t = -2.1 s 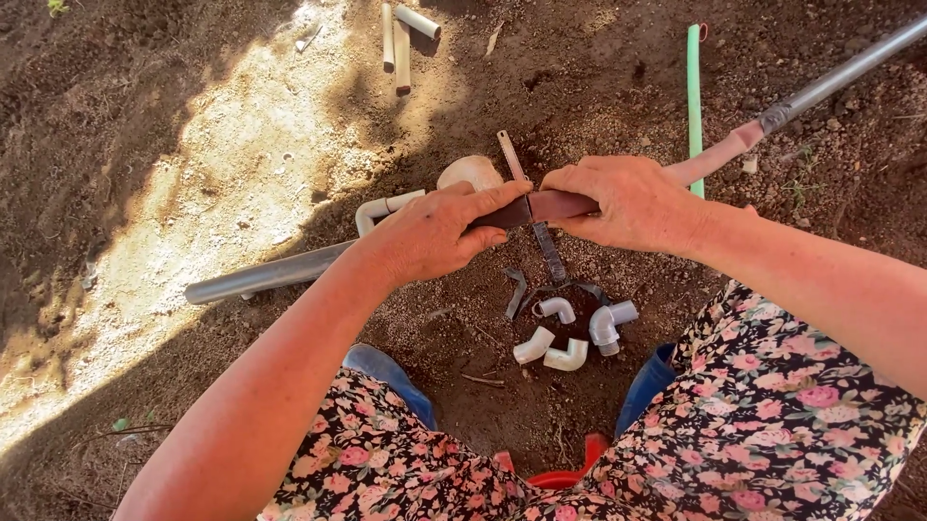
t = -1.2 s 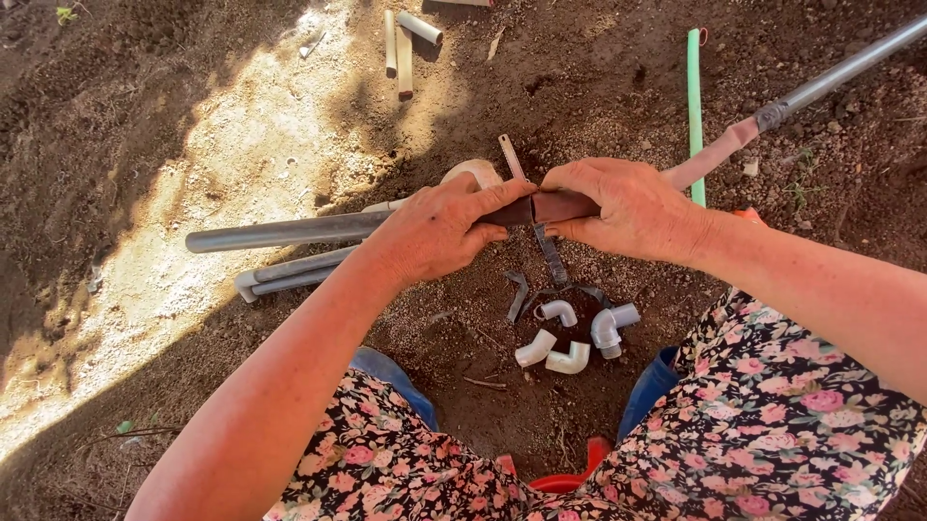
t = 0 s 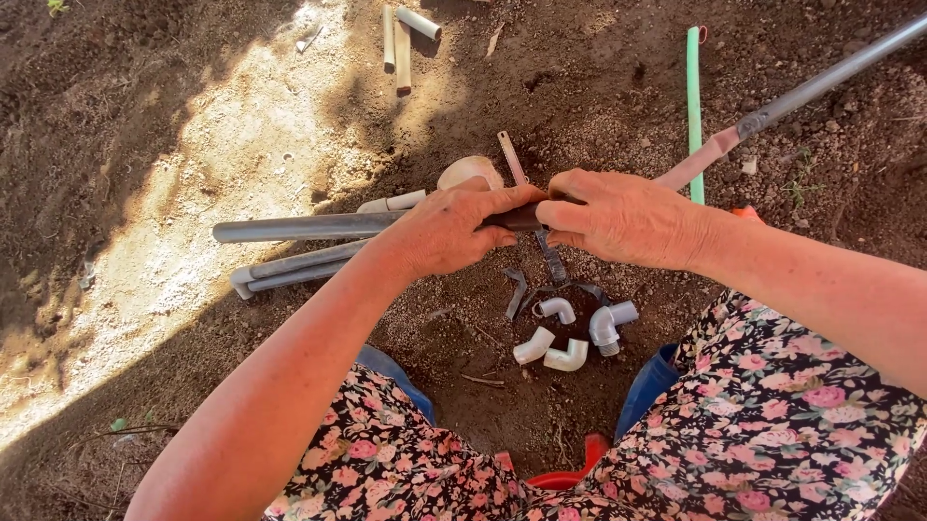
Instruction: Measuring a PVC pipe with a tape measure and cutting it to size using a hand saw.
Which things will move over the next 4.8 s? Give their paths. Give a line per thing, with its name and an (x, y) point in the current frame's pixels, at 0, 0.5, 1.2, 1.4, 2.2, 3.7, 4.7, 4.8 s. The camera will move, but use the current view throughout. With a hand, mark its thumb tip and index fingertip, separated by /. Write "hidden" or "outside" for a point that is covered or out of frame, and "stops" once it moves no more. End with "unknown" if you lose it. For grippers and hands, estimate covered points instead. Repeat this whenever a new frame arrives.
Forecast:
dark gray PVC pipe: (377, 226) (357, 227) (376, 224) (369, 218) (365, 233) (364, 242) (380, 251) (382, 252)
long gray pipe with pinkish end: (747, 127) (740, 131) (739, 126) (734, 129) (723, 135) (723, 131) (739, 141) (740, 141)
left hand: (523, 233)/(545, 182) (527, 226)/(549, 177) (526, 225)/(544, 174) (531, 220)/(553, 171) (537, 218)/(554, 168) stops
right hand: (553, 243)/(538, 219) (561, 233)/(556, 212) (569, 224)/(543, 210) (570, 224)/(550, 208) (575, 217)/(558, 211) (594, 200)/(583, 198) (595, 207)/(589, 204) (593, 205)/(590, 203)

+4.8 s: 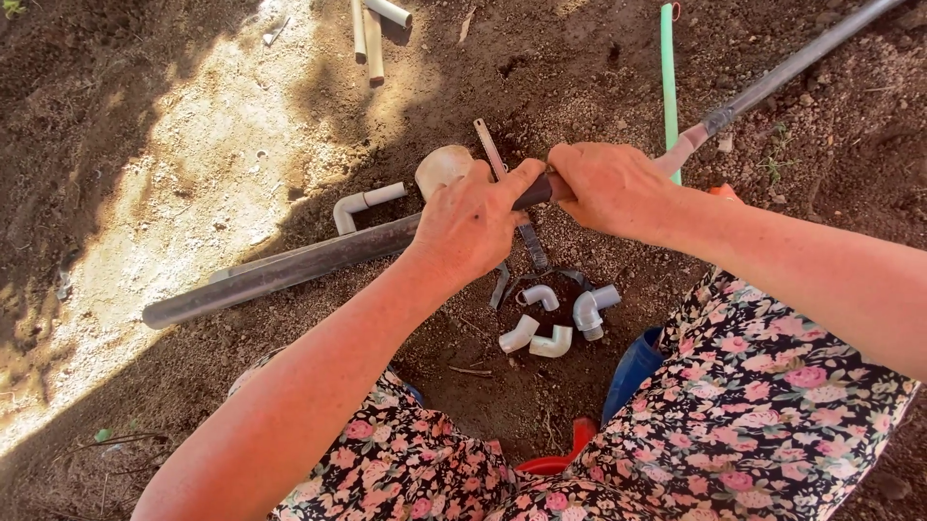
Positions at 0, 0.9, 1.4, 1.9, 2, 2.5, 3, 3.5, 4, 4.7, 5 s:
dark gray PVC pipe: (355, 249) (384, 244) (386, 248) (375, 253) (367, 240) (272, 240) (245, 251) (302, 263) (302, 263) (302, 263) (320, 257)
long gray pipe with pinkish end: (717, 120) (766, 120) (760, 131) (700, 157) (662, 175) (555, 203) (562, 215) (512, 206) (539, 181) (326, 266) (326, 266)
left hand: (521, 207)/(535, 160) (528, 205)/(547, 148) (534, 203)/(551, 147) (539, 192)/(546, 130) (525, 197)/(533, 134) (420, 207)/(432, 161) (387, 223)/(399, 183) (320, 282)/(302, 195) (278, 337)/(259, 259) (218, 301)/(152, 222) (238, 291)/(169, 214)
right hand: (572, 192)/(568, 189) (581, 189)/(577, 188) (580, 189)/(575, 198) (567, 178)/(571, 172) (553, 172)/(576, 166) (546, 201)/(566, 177) (545, 199)/(559, 170) (538, 205)/(541, 169) (515, 163)/(524, 142) (410, 237)/(399, 221) (423, 239)/(412, 212)

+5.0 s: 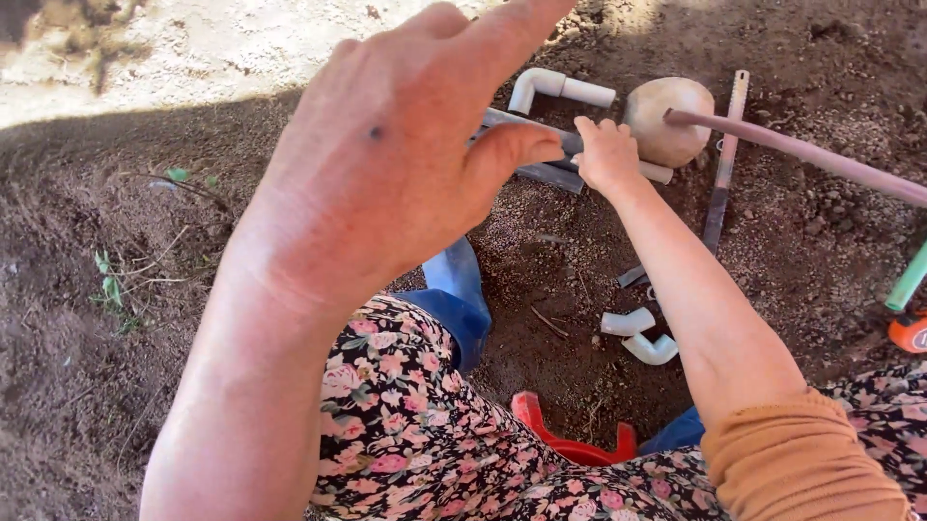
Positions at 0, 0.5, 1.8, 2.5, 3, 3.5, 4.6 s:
dark gray PVC pipe: (507, 123) (532, 132) (358, 102) stops
left hand: (554, 145)/outside (564, 160)/outside (581, 195)/(613, 37) (581, 199)/(610, 62) (582, 187)/(630, 55) (590, 197)/(626, 62) (595, 204)/(630, 62)
right hand: (574, 156)/(579, 120) (586, 165)/(582, 150) (636, 160)/(633, 159) (583, 169)/(583, 170) (580, 156)/(575, 151) (604, 156)/(591, 149) (600, 163)/(590, 146)

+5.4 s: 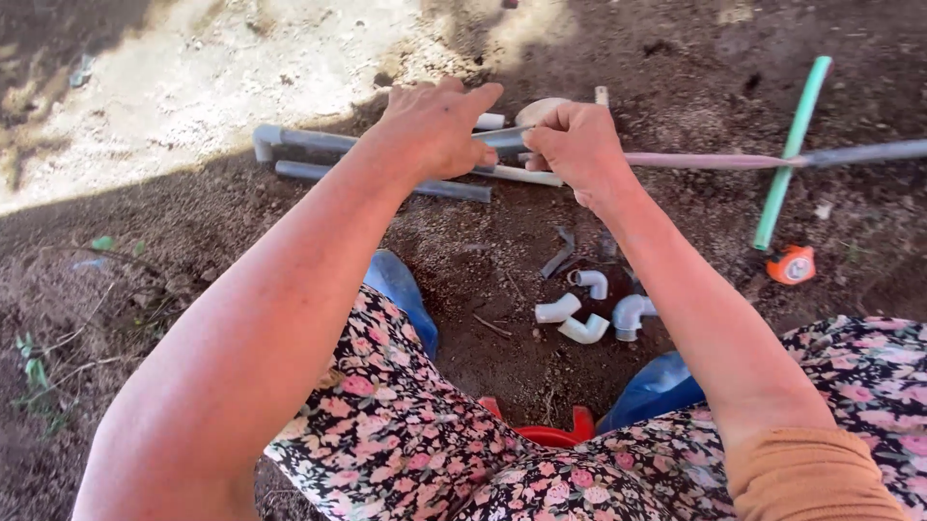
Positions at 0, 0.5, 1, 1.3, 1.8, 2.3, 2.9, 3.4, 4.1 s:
dark gray PVC pipe: (398, 145) (525, 193) (371, 162) (351, 265) (425, 231) (503, 243) stops
orange tape measure: (792, 266) (792, 266) (792, 266) (798, 258) (783, 237) (642, 144) (572, 180) (565, 197) (605, 162)
thin gray strip: (501, 132) (430, 175) (358, 218) (314, 244) stops
left hand: (498, 159)/(501, 85) (629, 179)/(631, 159) (526, 142)/(518, 118) (462, 234)/(455, 216) (439, 244)/(429, 229) (564, 196)/(561, 170) (548, 191)/(539, 175) (547, 194)/(539, 190) (408, 136)/(419, 138)
right hand: (526, 134)/(542, 144) (672, 160)/(698, 159) (715, 216)/(724, 210) (769, 265)/(815, 250) (759, 232)/(801, 240) (614, 162)/(640, 126) (551, 206)/(559, 152) (544, 222)/(539, 175) (580, 195)/(578, 150)

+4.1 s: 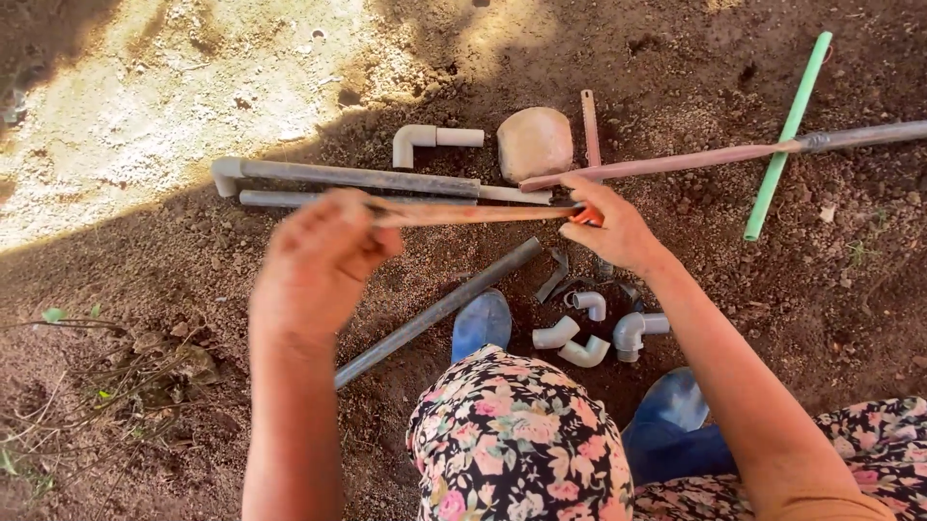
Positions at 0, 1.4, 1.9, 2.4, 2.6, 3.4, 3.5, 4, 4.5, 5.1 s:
gray PVC pipe: (369, 201) (282, 142) outside outside outside outside outside outside outside (600, 24)
orange tape measure: (587, 217) (831, 242) (879, 260) (853, 288) (824, 285) (847, 311) (848, 313) (856, 310) (852, 307) (814, 296)
left hand: (355, 218)/(369, 216) (288, 131)/(270, 134) outside outside outside outside outside outside outside outside
right hand: (563, 228)/(558, 177) (783, 206)/(773, 219) (744, 180)/(719, 190) (738, 214)/(707, 213) (722, 214)/(691, 215) (703, 234)/(676, 252) (701, 237)/(671, 253) (689, 233)/(679, 259) (691, 230)/(674, 253) (696, 231)/(672, 239)

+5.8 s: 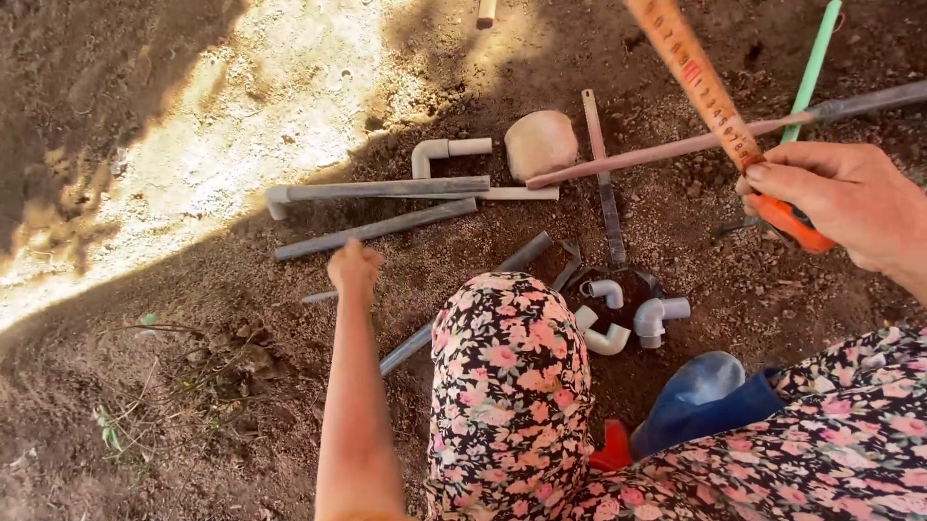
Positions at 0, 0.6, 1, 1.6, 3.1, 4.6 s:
dark gray PVC pipe: (500, 271) (423, 315) (356, 9) outside outside outside
orange tape measure: (791, 220) (766, 204) (791, 233) (793, 236) (769, 245) (770, 248)
left hand: (367, 285)/(372, 267) (394, 305)/(409, 306) outside outside outside outside
right hand: (756, 172)/(740, 178) (724, 203)/(718, 221) (741, 191)/(718, 207) (751, 186)/(726, 205) (723, 197)/(700, 220) (718, 197)/(697, 220)

